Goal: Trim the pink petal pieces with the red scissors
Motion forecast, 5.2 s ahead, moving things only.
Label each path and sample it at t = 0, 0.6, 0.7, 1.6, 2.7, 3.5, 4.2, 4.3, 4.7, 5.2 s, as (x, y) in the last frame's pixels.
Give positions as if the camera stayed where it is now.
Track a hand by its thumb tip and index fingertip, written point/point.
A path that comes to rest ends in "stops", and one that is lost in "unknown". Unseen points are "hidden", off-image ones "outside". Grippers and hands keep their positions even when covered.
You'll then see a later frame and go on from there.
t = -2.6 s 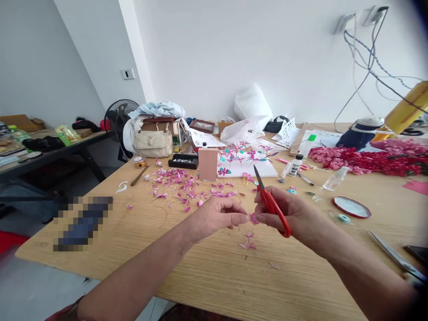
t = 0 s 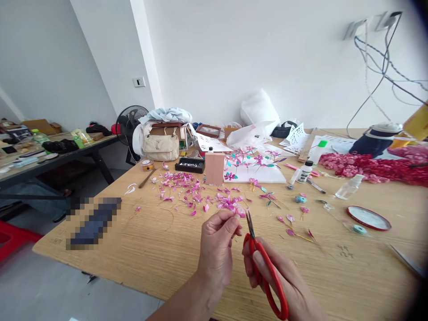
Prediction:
red-handled scissors: (261, 263) (269, 261) (269, 262) (277, 266) (284, 272) (290, 275) (297, 283) (298, 283) (303, 288) (314, 297)
pink petal piece with yellow stem: (241, 212) (249, 216) (249, 217) (253, 222) (259, 226) (260, 231) (263, 239) (265, 240) (266, 243) (266, 249)
left hand: (240, 217)/(240, 219) (248, 220)/(249, 222) (250, 221)/(250, 223) (254, 226)/(253, 226) (261, 230)/(261, 234) (261, 235)/(262, 239) (264, 240)/(265, 244) (265, 242)/(266, 244) (267, 245)/(266, 248) (265, 250)/(264, 251)
right hand: (249, 248)/(251, 272) (256, 245)/(254, 267) (257, 244)/(256, 269) (262, 249)/(260, 272) (271, 252)/(264, 282) (271, 258)/(283, 296) unknown

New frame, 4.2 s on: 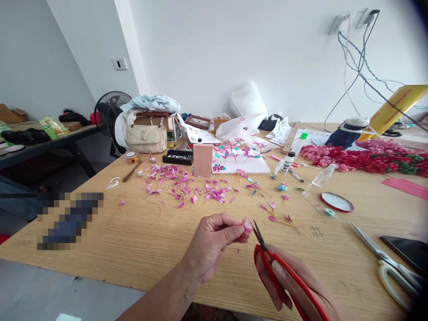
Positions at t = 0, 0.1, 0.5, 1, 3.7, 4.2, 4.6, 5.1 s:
red-handled scissors: (276, 264) (276, 264) (280, 268) (290, 275) hidden (309, 288) (311, 286) (289, 242)
pink petal piece with yellow stem: (247, 226) (248, 227) (249, 230) (249, 235) (253, 248) (253, 252) (252, 250) (261, 251)
left hand: (248, 228)/(248, 231) (249, 229)/(249, 232) (250, 232)/(249, 235) (248, 237)/(247, 238) (252, 247)/(252, 248) (253, 250)/(251, 250) (251, 245)/(249, 244) (262, 250)/(257, 239)

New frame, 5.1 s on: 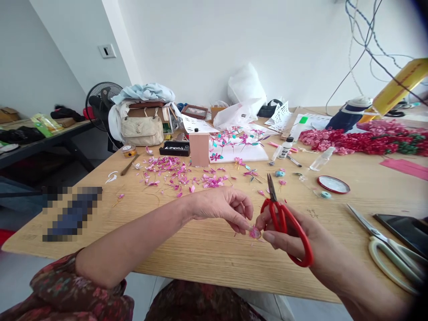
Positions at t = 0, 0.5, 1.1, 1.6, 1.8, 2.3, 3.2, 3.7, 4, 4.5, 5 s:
red-handled scissors: (282, 223) (291, 217) (270, 229) (276, 250) (276, 249) (277, 252) (280, 255) (282, 257) (283, 257) (283, 257) (287, 238)
pink petal piece with yellow stem: (255, 233) (256, 216) (237, 215) (237, 212) (239, 212) (239, 215) (240, 218) (241, 220) stops
left hand: (256, 232)/(251, 222) (235, 189)/(235, 195) (236, 199)/(230, 204) (242, 196)/(234, 200) (242, 196)/(234, 200) (246, 199)/(236, 205) (251, 203)/(239, 207) stops
right hand: (257, 230)/(260, 231) (260, 215)/(267, 217) (254, 223)/(255, 235) (256, 241)/(277, 266) (254, 241)/(274, 266) (255, 244)/(275, 268) (259, 247)/(277, 269) (258, 253)/(282, 273) (259, 250)/(282, 276) (259, 254)/(283, 280) unknown

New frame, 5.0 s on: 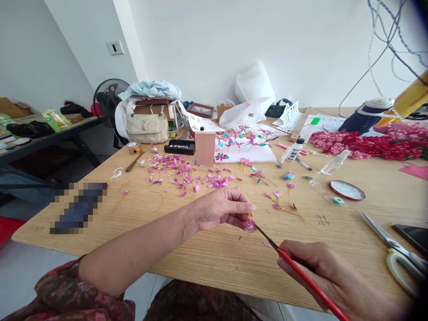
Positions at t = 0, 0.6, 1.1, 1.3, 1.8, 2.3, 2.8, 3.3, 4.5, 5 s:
red-handled scissors: (298, 246) (303, 224) (297, 221) (296, 220) (287, 229) (263, 235) (264, 234) (290, 232) (286, 204) (288, 203)
pink petal piece with yellow stem: (250, 225) (260, 215) (266, 224) (267, 225) (240, 193) (241, 194) (241, 194) (245, 201) (251, 206) (259, 213)
left hand: (261, 209)/(248, 213) (252, 199)/(249, 207) (248, 209)/(248, 196) (248, 214)/(251, 215) (244, 203)/(240, 204) (247, 205)/(242, 206) (250, 207)/(242, 208) (246, 206)/(244, 208) (256, 207)/(250, 207) (267, 213)/(258, 215)

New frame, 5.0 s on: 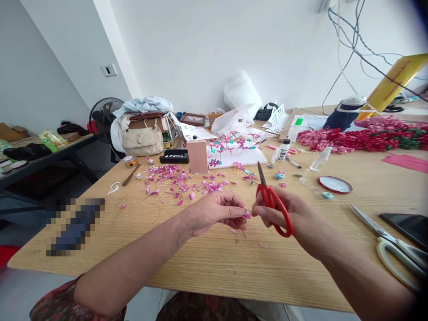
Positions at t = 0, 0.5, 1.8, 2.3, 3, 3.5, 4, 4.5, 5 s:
red-handled scissors: (272, 202) (261, 204) (274, 240) (275, 243) stops
pink petal piece with yellow stem: (247, 215) (247, 213) (232, 208) (234, 215) (236, 218) (235, 219) (235, 220) stops
left hand: (253, 214)/(247, 216) (235, 214)/(241, 208) (236, 200)/(230, 205) (241, 205)/(234, 210) (241, 211)/(235, 216) stops
right hand: (251, 209)/(260, 210) (246, 204)/(254, 211) (263, 235)/(273, 251) (264, 239)/(272, 252) (265, 241)/(272, 254) (268, 241)/(273, 249) (271, 242)/(270, 243) (270, 245)/(275, 252) (273, 244)/(274, 246)

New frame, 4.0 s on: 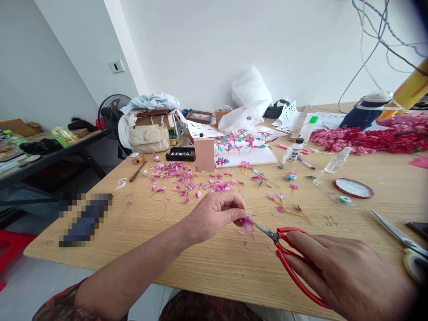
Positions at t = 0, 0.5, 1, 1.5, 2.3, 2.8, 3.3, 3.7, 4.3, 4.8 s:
red-handled scissors: (290, 251) (291, 252) (292, 251) (294, 253) (294, 255) (292, 253) (309, 232) (273, 223) (289, 221) (291, 227)
pink petal piece with yellow stem: (247, 223) (247, 224) (248, 225) (249, 227) (249, 230) (249, 230) (247, 214) (257, 230) (259, 218) (258, 230)
left hand: (252, 215)/(249, 218) (254, 215)/(251, 219) (256, 216)/(250, 218) (259, 217)/(250, 220) (263, 218)/(250, 222) (262, 218)/(250, 222) (246, 213)/(247, 217) (252, 236)/(261, 243) (242, 215)/(241, 221) (247, 207)/(242, 212)
right hand: (287, 248)/(284, 248) (285, 252)/(289, 259) (289, 251)/(288, 252) (291, 253)/(293, 260) (288, 254)/(288, 258) (287, 254)/(291, 261) (284, 231)/(293, 249) (257, 223)/(259, 231) (261, 216)/(269, 223) (262, 229)/(270, 226)

